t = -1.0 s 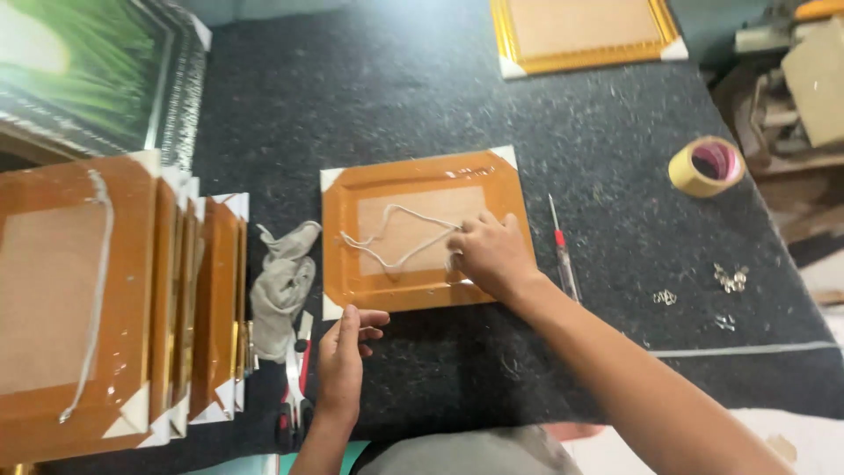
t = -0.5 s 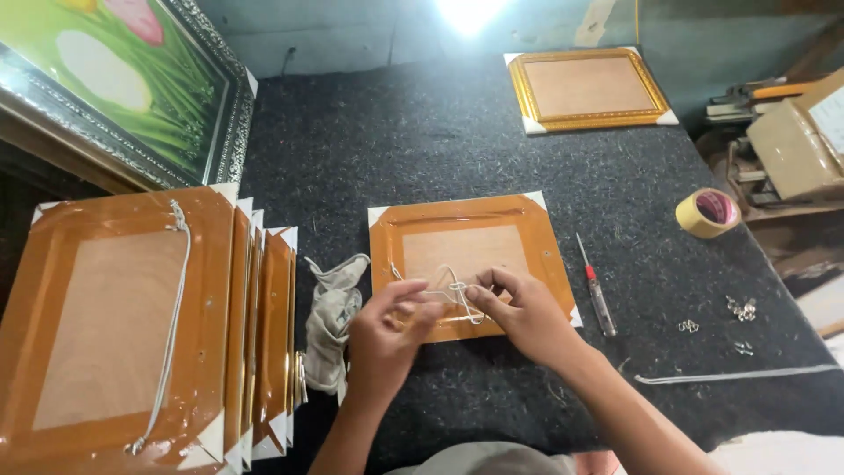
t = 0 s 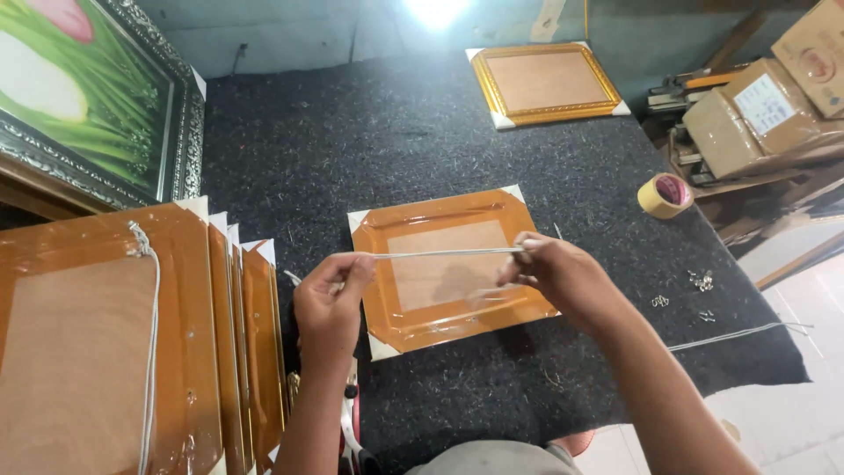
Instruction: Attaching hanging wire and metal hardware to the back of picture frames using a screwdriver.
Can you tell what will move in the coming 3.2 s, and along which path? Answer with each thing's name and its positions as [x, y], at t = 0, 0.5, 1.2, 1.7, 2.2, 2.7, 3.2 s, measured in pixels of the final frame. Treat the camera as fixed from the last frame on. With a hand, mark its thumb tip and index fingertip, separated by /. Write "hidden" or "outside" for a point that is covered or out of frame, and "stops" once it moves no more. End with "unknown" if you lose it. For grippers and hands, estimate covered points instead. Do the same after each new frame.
white hanging cord: [446, 252] [543, 255] [739, 329] [730, 334] [705, 338] stops
left hand: [374, 260]/[379, 260] [403, 271]/[404, 273] [670, 338]/[660, 345] [660, 361]/[664, 354] [628, 320]/[613, 333] [444, 317]/[418, 284] [418, 322]/[381, 291]
right hand: [527, 246]/[521, 262] [683, 254]/[695, 267] outside/[832, 322] [837, 310]/[826, 315] [783, 286]/[781, 281] [533, 285]/[534, 262] [519, 291]/[516, 266]

